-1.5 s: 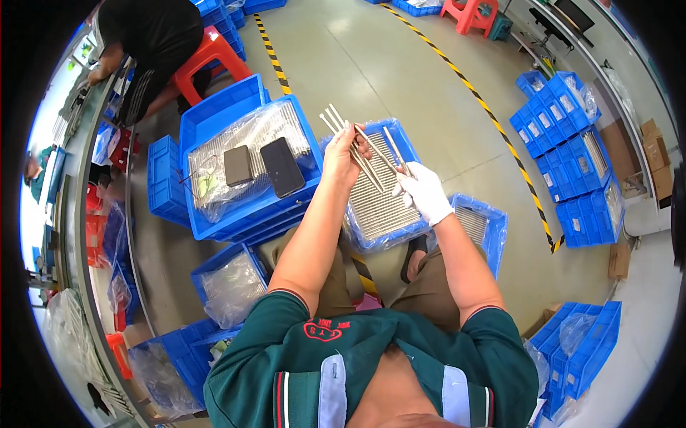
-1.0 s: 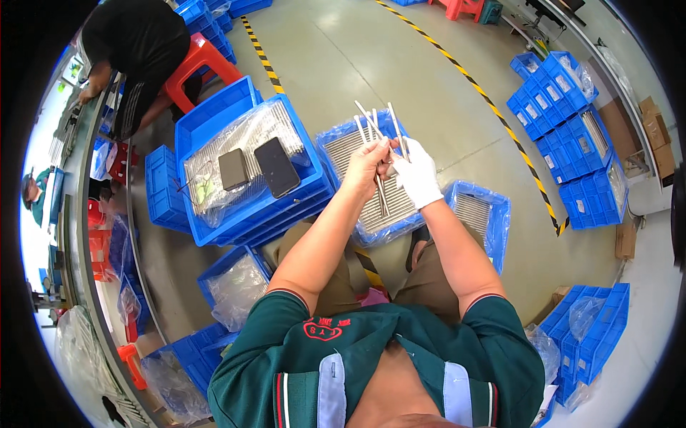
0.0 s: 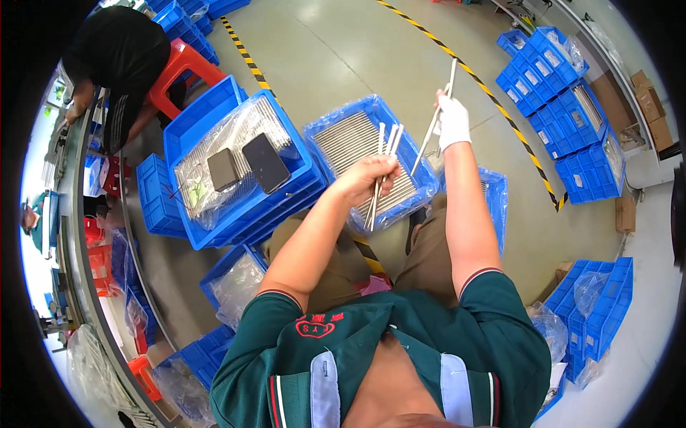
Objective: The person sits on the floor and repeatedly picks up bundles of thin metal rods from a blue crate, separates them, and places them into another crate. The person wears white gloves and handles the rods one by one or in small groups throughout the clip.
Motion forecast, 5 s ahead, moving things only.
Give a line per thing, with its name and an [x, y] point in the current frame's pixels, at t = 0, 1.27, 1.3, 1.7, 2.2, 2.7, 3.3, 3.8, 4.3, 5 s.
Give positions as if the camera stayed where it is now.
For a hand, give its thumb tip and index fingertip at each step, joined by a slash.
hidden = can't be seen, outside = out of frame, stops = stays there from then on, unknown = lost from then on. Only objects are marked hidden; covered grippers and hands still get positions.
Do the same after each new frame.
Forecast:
bundle of thin metal rods: [383, 174] [328, 141] [329, 141] [352, 148] [356, 153] [371, 169] [369, 166] [364, 152] [385, 126] [366, 149]
left hand: [392, 160]/[396, 171] [311, 112]/[326, 117] [312, 112]/[328, 117] [348, 120]/[361, 125] [363, 132]/[372, 137] [387, 151]/[390, 164] [375, 147]/[383, 157] [363, 135]/[371, 139] [364, 121]/[374, 129] [418, 215]/[413, 215]
right hand: [435, 93]/[433, 105] [377, 157]/[363, 145] [377, 157]/[363, 144] [374, 145]/[375, 144] [372, 138]/[379, 142] [376, 117]/[379, 129] [399, 112]/[397, 123] [375, 125]/[369, 137] [384, 149]/[394, 161] [380, 154]/[384, 148]

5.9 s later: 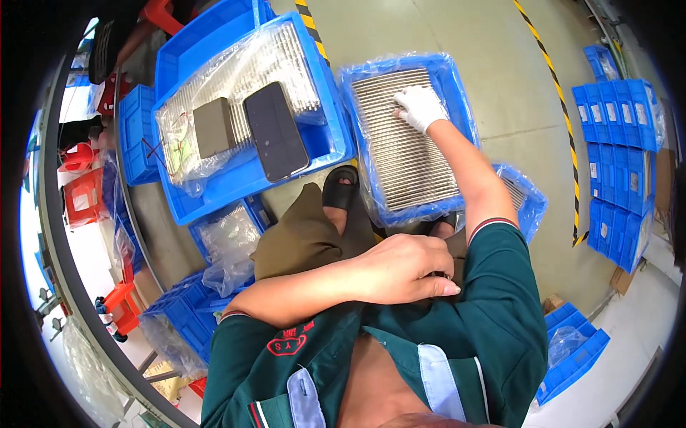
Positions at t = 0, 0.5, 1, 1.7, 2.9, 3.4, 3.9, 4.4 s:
bundle of thin metal rods: hidden hidden hidden hidden [485, 255] [546, 169] [462, 137] [466, 117]
left hand: [451, 294]/[442, 276] [462, 284]/[454, 272] [444, 236]/[434, 237] [437, 226]/[423, 230] [458, 227]/[446, 222] [437, 115]/[444, 135] [389, 82]/[410, 97] [437, 117]/[447, 126]
right hand: [396, 112]/[399, 102] [504, 151]/[507, 141] [501, 264]/[502, 260] [484, 249]/[483, 244] [479, 264]/[474, 268] [533, 197]/[528, 204] [460, 162]/[461, 168] [466, 144]/[468, 148]

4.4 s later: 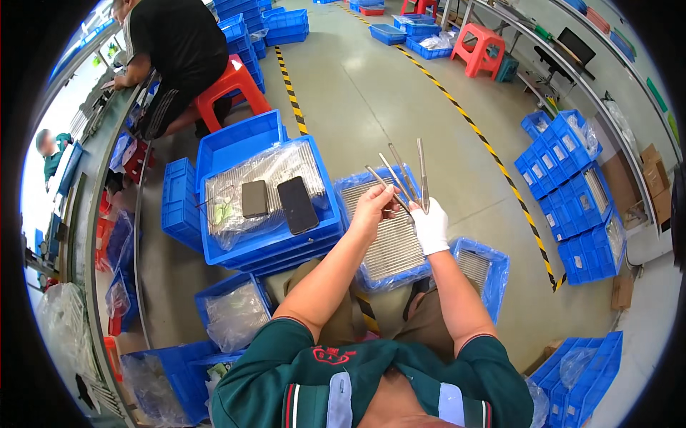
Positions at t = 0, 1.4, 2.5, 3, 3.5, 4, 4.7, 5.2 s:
bundle of thin metal rods: [407, 187] [452, 183] [403, 190] [399, 195] [409, 189] [405, 198] [436, 192] [420, 197]
left hand: [390, 187]/[397, 193] [422, 221]/[424, 237] [367, 173]/[375, 184] [361, 167]/[373, 173] [402, 194]/[407, 201] [396, 195]/[401, 205] [416, 220]/[416, 230] [406, 208]/[412, 225]
right hand: [412, 205]/[415, 209] [435, 182]/[438, 194] [409, 208]/[408, 212] [407, 214]/[407, 215] [408, 204]/[411, 205] [410, 201]/[408, 206] [428, 181]/[429, 191] [415, 192]/[414, 199]

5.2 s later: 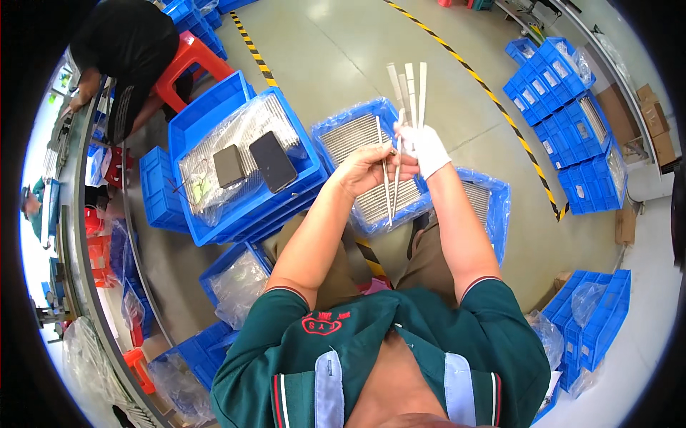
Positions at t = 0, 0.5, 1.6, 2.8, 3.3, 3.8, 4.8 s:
bundle of thin metal rods: [403, 128] [385, 133] [387, 137] [393, 157] [367, 151] [360, 143] [398, 189]
left hand: [388, 143]/[398, 160] [379, 135]/[385, 146] [380, 128]/[391, 135] [385, 139]/[395, 153] [366, 127]/[375, 133] [352, 114]/[364, 120] [413, 175]/[413, 187]
right hand: [397, 124]/[398, 131] [399, 130]/[399, 134] [395, 140]/[394, 136] [399, 127]/[398, 131] [398, 128]/[397, 137] [388, 149]/[388, 148] [436, 102]/[435, 108]

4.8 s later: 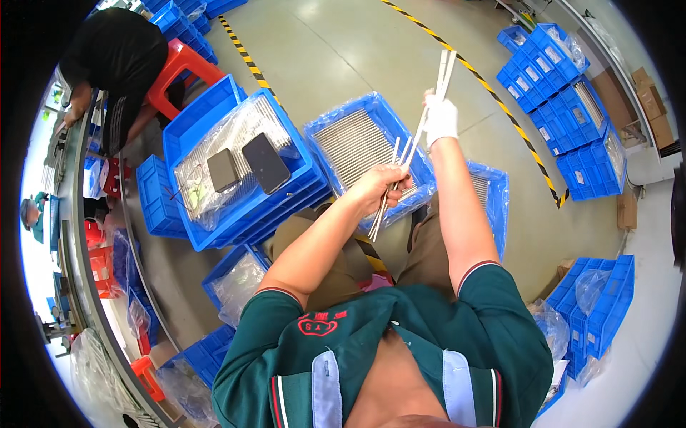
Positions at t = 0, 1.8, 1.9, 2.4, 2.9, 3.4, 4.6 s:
bundle of thin metal rods: [391, 184] [361, 151] [369, 154] [376, 167] [377, 163] [351, 151] [369, 156]
left hand: [405, 168]/[406, 181] [364, 125]/[375, 129] [377, 133]/[384, 142] [385, 144]/[391, 155] [372, 137]/[386, 148] [345, 122]/[357, 130] [371, 129]/[381, 139]
right hand: [425, 93]/[424, 99] [381, 138]/[377, 126] [383, 136]/[381, 126] [381, 118]/[381, 128] [391, 114]/[392, 125] [384, 128]/[378, 129] [377, 133]/[376, 120]

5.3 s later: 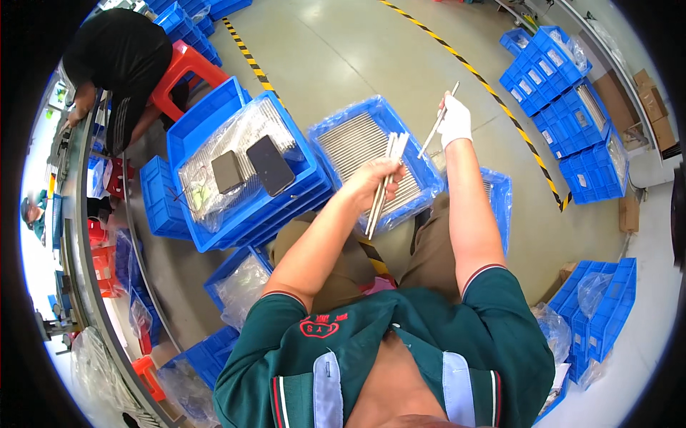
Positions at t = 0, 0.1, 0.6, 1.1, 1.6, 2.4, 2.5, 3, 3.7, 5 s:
bundle of thin metal rods: [384, 184] [377, 170] [371, 162] [372, 150] [410, 132] [353, 139] [347, 140] hidden hidden hidden
left hand: [396, 161]/[399, 171] [380, 146]/[388, 155] [367, 135]/[378, 143] [375, 126]/[385, 136] [414, 156]/[413, 162] [417, 224]/[412, 215] [412, 223]/[408, 216] [400, 220]/[397, 213] [395, 216]/[391, 208] [405, 188]/[403, 195]
right hand: [445, 93]/[435, 104] [431, 102]/[424, 113] [377, 132]/[378, 138] [379, 154]/[368, 169] [415, 159]/[421, 165] [371, 140]/[371, 133] [362, 144]/[359, 131] [358, 141]/[357, 135] [343, 133]/[344, 132] [452, 156]/[456, 155]

